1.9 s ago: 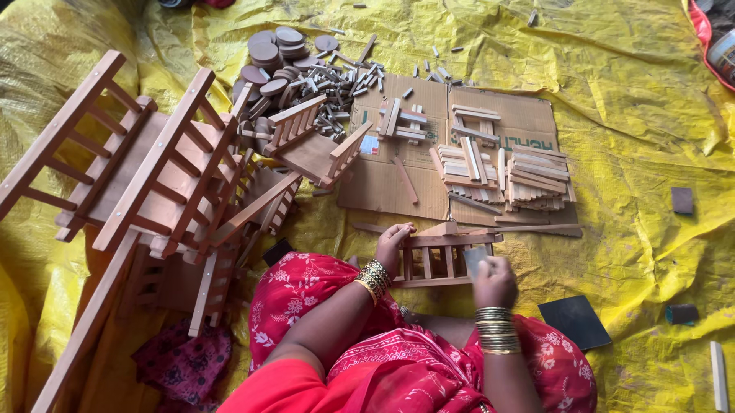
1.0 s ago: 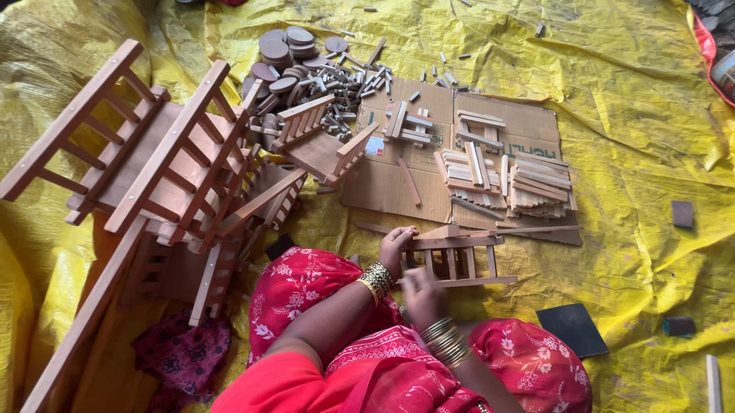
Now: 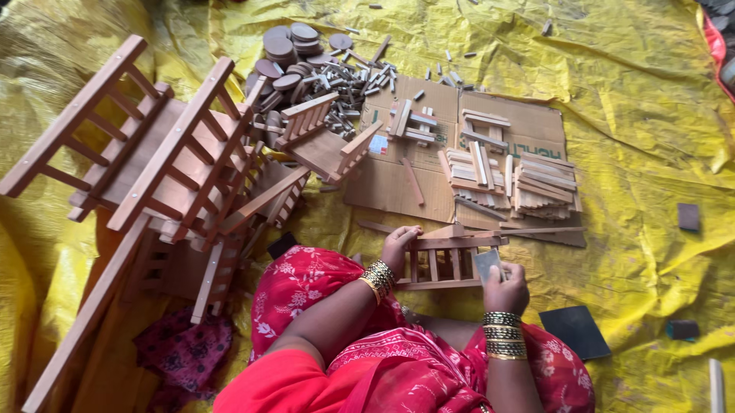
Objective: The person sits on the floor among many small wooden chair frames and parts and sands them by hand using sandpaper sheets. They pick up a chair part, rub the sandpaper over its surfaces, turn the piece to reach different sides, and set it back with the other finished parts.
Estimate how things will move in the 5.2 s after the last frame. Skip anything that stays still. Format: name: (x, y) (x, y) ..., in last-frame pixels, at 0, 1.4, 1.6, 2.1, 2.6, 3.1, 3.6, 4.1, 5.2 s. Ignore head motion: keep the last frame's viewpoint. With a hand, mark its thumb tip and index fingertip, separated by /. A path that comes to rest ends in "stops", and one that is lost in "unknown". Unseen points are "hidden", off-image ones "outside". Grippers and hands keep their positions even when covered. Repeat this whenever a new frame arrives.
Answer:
small wooden frame with slatted side rails: (448, 257) (449, 258) (454, 256) (455, 256) (450, 257) (451, 254) (452, 254) (453, 253) (447, 241)
small grey sandpaper piece: (488, 265) (461, 270) (401, 273) (436, 269) (503, 274) (443, 268) (403, 268) (429, 268) (484, 253)
left hand: (416, 226)/(422, 228) (415, 229)/(421, 232) (414, 229)/(419, 231) (416, 228)/(421, 231) (418, 228)/(423, 231) (415, 227)/(421, 230) (415, 227)/(420, 230) (416, 225)/(422, 226) (420, 215)/(419, 203)
right hand: (492, 264)/(499, 263) (458, 269)/(463, 268) (404, 279)/(410, 275) (432, 272)/(437, 269) (501, 270)/(510, 267) (450, 267)/(455, 263) (409, 276)/(413, 271) (430, 270)/(435, 266) (490, 251)/(499, 249)

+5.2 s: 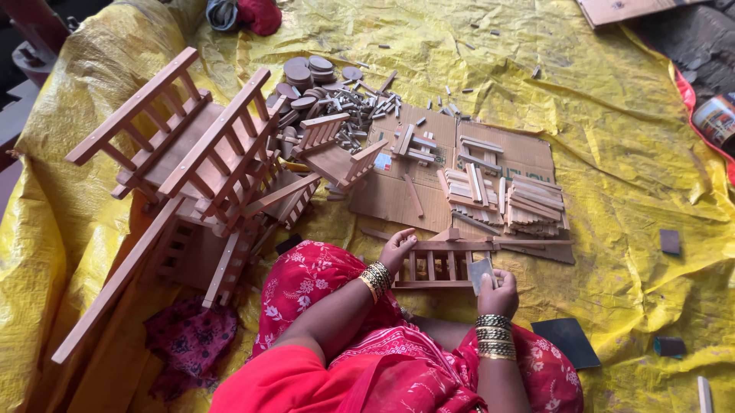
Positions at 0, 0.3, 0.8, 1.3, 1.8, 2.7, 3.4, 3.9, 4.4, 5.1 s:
small wooden frame with slatted side rails: (444, 259) (450, 256) (450, 250) (454, 243) (467, 236) (489, 216) (471, 223) (434, 234) (417, 245) (411, 244)
small grey sandpaper piece: (480, 274) (415, 266) (454, 269) (513, 279) (727, 384) outside (683, 343) (591, 322) (537, 324) (525, 322)
left hand: (420, 233)/(419, 222) (422, 237)/(408, 217) (433, 258)/(401, 222) (434, 259)/(420, 230) (467, 230)/(458, 230) (544, 177)/(521, 171) (503, 165)/(486, 172) (416, 186)/(413, 195) (385, 205)/(377, 213) (413, 275)/(399, 258)
right hand: (486, 271)/(494, 271) (418, 271)/(422, 266) (456, 263)/(460, 263) (517, 276)/(528, 275) (721, 397)/outside outside (683, 359)/(700, 366) (593, 324)/(607, 331) (539, 325)/(550, 327) (526, 322)/(537, 323)

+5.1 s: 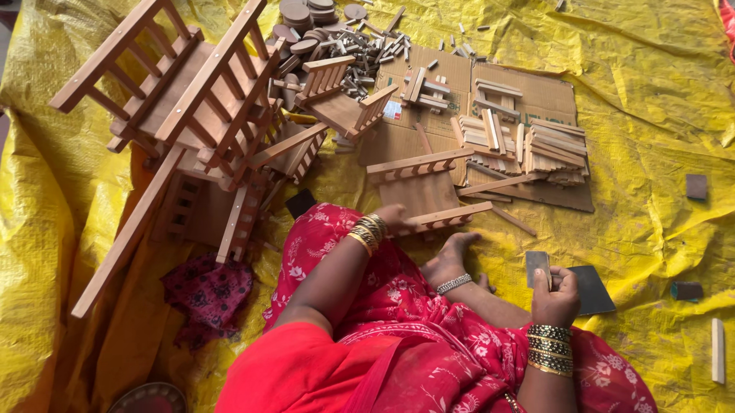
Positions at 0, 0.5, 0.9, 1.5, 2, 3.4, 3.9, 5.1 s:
small wooden frame with slatted side rails: (421, 196) (428, 191) (429, 193) (434, 203) (439, 211) (455, 203) stops
small grey sandpaper piece: (537, 270) (540, 267) (540, 269) (473, 229) (451, 235) (505, 225) (491, 223) (528, 231)
left hand: (423, 227)/(409, 210) (427, 227)/(418, 224) (428, 227)/(418, 224) (428, 252)/(421, 236) (440, 254)/(438, 244) (448, 245)/(441, 233) (440, 232)/(435, 227) (448, 239)/(436, 235)
right hand: (539, 270)/(550, 271) (541, 267)/(552, 268) (542, 270)/(552, 270) (475, 231)/(485, 221) (452, 230)/(462, 221) (501, 217)/(514, 217) (487, 206)/(504, 202) (532, 224)/(540, 221)

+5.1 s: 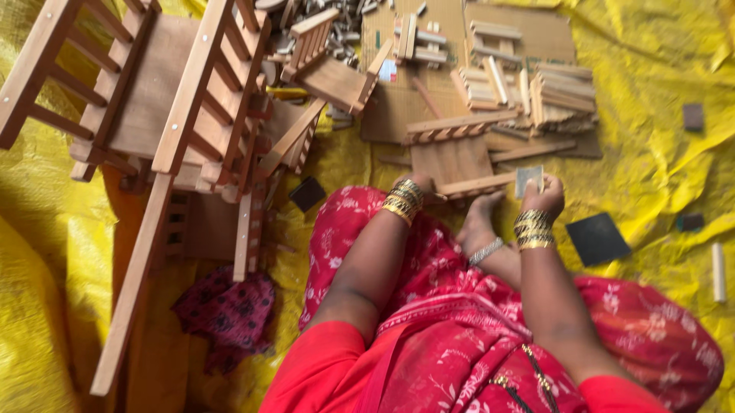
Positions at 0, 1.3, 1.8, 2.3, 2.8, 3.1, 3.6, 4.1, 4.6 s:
small grey sandpaper piece: (528, 181) (481, 193) (489, 193) (480, 192) (476, 186) (473, 183) (476, 180) (475, 186) (476, 187)
left hand: (447, 200)/(433, 197) (432, 217)/(428, 215) (430, 220)/(429, 216) (429, 219)/(426, 215) (428, 217)/(427, 192) stops
right hand: (531, 174)/(540, 170) (473, 209)/(477, 187) (485, 195)/(482, 185) (481, 194)/(478, 184) (476, 200)/(472, 187) (482, 192)/(476, 184) (484, 189)/(478, 182) (480, 195)/(476, 192) (480, 195)/(477, 187)

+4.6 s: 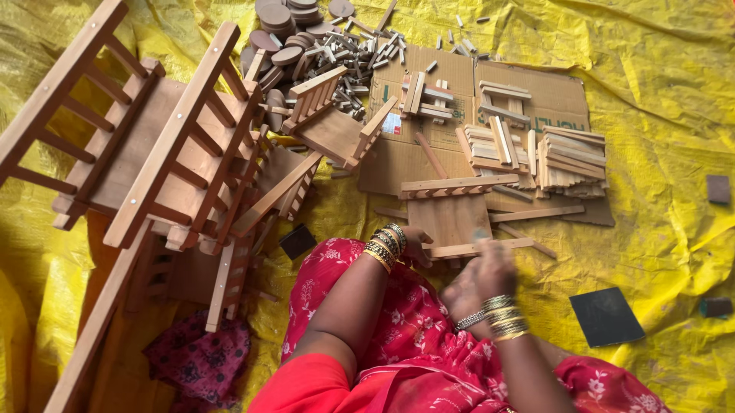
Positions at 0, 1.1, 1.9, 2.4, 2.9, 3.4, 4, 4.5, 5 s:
small wooden frame with slatted side rails: (452, 218) (454, 220) (452, 226) (449, 226) (448, 227) (449, 225) (461, 231) (470, 239) (471, 239)
small grey sandpaper piece: (483, 241) (503, 235) (450, 261) (445, 262) (515, 248) (518, 242) (533, 266) (516, 267) (501, 268)
left hand: (427, 268)/(431, 240) (428, 268)/(433, 240) (421, 281)/(428, 253) (419, 283)/(428, 254) (412, 198)/(403, 186) (416, 181)/(413, 182) (436, 198)/(440, 192) (448, 214)/(454, 204) (459, 217)/(462, 207)
right hand: (487, 249)/(484, 241) (502, 245)/(498, 234) (459, 281)/(457, 268) (457, 284)/(454, 269) (513, 262)/(515, 247) (518, 254)/(518, 240) (537, 279)/(536, 264) (434, 271)/(429, 263) (512, 263)/(516, 272)

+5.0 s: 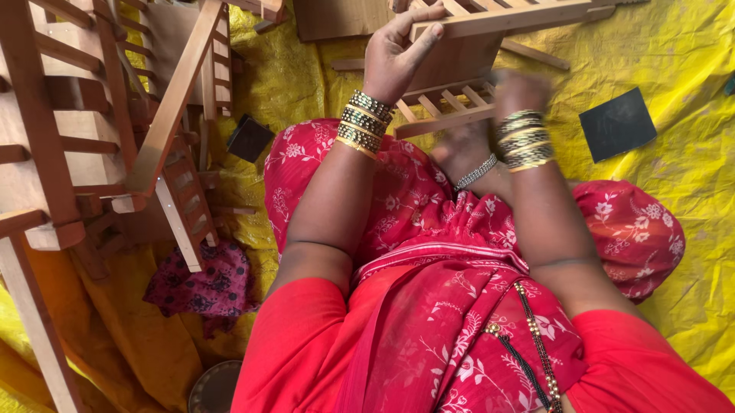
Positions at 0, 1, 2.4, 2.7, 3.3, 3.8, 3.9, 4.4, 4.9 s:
small wooden frame with slatted side rails: (457, 57) (468, 44) (479, 11) (476, 12) (463, 31) (465, 29) (471, 25) (478, 27) (478, 28)
small grey sandpaper piece: (494, 80) (453, 86) (612, 78) (597, 75) (522, 87) (448, 83) (436, 82) hidden hidden
left hand: (437, 30)/(440, 11) (449, 11)/(450, 14) outside outside (443, 3)/outside (434, 1)/outside (447, 5)/outside (463, 7)/(464, 9) (464, 13)/(465, 11)
right hand: (507, 70)/(511, 80) (454, 78)/(454, 68) (631, 76)/(643, 55) (609, 74)/(634, 42) (529, 89)/(538, 65) (422, 81)/(422, 66) (435, 76)/(436, 59) (476, 57)/(477, 52) (470, 35)/(470, 36)

